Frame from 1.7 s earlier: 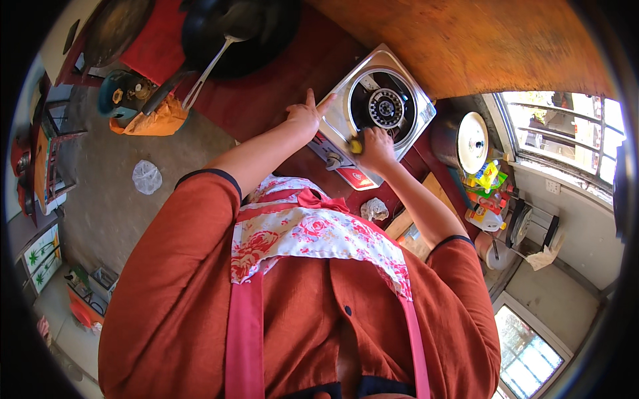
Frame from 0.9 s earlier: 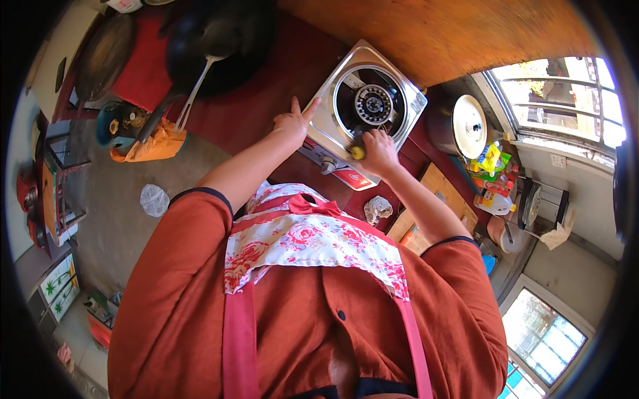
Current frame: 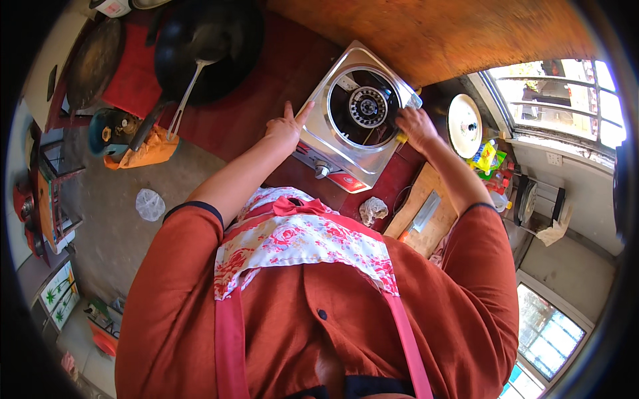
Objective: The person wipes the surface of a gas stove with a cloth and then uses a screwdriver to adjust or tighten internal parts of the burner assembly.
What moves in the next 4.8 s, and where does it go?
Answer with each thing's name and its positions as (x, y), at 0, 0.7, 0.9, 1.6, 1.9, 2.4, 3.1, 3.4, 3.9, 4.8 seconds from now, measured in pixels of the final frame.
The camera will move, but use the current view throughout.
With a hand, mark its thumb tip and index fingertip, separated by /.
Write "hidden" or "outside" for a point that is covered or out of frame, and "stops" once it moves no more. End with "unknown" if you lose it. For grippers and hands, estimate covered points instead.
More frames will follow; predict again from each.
steel wool scrubber with yellow handle: (401, 136) (407, 134) (401, 104) (330, 87) (336, 61) (401, 101) (383, 75) (383, 83) (353, 78) (345, 54)
right hand: (405, 130)/(397, 122) (406, 130)/(398, 121) (402, 99)/(395, 95) (334, 94)/(327, 76) (336, 70)/(340, 53) (393, 105)/(401, 97) (376, 80)/(383, 74) (380, 86)/(383, 76) (357, 80)/(355, 72) (345, 61)/(351, 52)

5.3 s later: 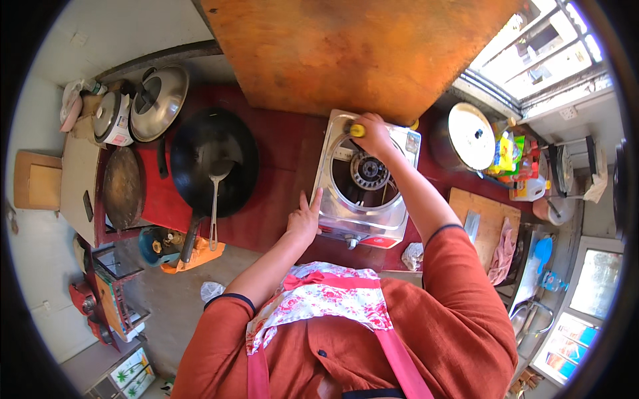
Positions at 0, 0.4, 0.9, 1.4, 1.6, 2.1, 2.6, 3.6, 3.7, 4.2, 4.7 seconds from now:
steel wool scrubber with yellow handle: (356, 131) (400, 141) (409, 154) (413, 149) (405, 169) (413, 175) (410, 172) (413, 165) (410, 165) (412, 163) (408, 156)
left hand: (318, 233)/(316, 188) (314, 232)/(313, 186) (313, 230)/(313, 185) (315, 230)/(314, 184) (314, 230)/(312, 184) (344, 228)/(343, 189) (364, 234)/(362, 202) (369, 232)/(364, 202) stops
right hand: (359, 135)/(360, 124) (398, 148)/(401, 140) (404, 162)/(409, 155) (405, 155)/(413, 151) (400, 174)/(406, 169) (406, 183)/(412, 178) (405, 183)/(410, 175) (413, 165)/(413, 160) (411, 162)/(410, 159) (413, 157)/(411, 159) (409, 153)/(403, 146)

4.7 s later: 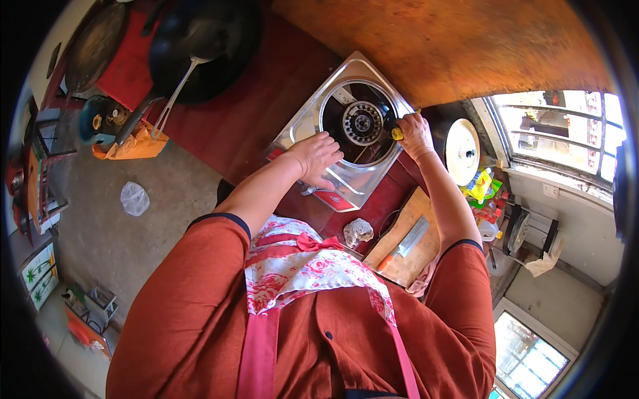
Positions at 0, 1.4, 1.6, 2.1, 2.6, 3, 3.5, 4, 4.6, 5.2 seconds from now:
steel wool scrubber with yellow handle: (397, 134) (376, 173) (395, 160) (367, 173) (399, 120) (332, 99) (320, 122) (326, 98) (378, 81) (326, 87)
right hand: (400, 132)/(398, 123) (379, 172)/(375, 165) (393, 160)/(389, 152) (366, 176)/(364, 165) (395, 127)/(396, 118) (336, 105)/(338, 96) (325, 116)/(323, 109) (328, 105)/(328, 99) (365, 85)/(371, 78) (317, 90)/(322, 85)

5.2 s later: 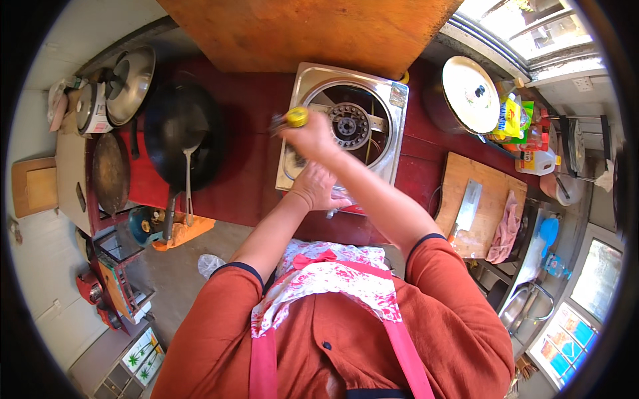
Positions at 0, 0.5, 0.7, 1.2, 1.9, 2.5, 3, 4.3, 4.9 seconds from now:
steel wool scrubber with yellow handle: (293, 119) (394, 146) (360, 197) (365, 192) (380, 160) (398, 166) (396, 136) (339, 180) (289, 201)
left hand: (346, 203)/(344, 167) (351, 201)/(346, 164) (351, 200)/(346, 163) (347, 201)/(344, 164) (344, 204)/(342, 165) (342, 203)/(342, 165) (336, 203)/(341, 164) (292, 221)/(275, 194) (235, 287)/(217, 272)
right hand: (285, 127)/(289, 118) (392, 149)/(393, 141) (360, 198)/(363, 189) (365, 191)/(366, 184) (378, 160)/(384, 151) (391, 157)/(389, 156) (390, 130)/(389, 129) (334, 181)/(342, 173) (291, 199)/(286, 192)

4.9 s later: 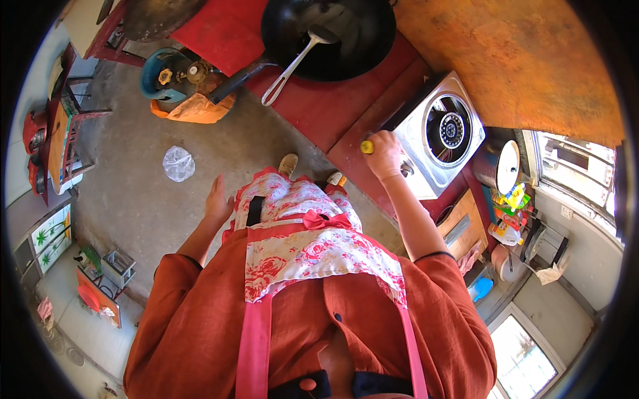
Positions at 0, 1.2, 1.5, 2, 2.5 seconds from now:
steel wool scrubber with yellow handle: (367, 147) (414, 270) (382, 296) hidden hidden
left hand: (230, 198)/(220, 173) (260, 143)/(264, 128) (303, 166)/(304, 150) (344, 213)/(349, 198) (354, 207)/(358, 191)
right hand: (369, 146)/(371, 138) (423, 276)/(423, 261) (391, 301)/(391, 294) (403, 332)/(401, 329) (341, 301)/(339, 299)

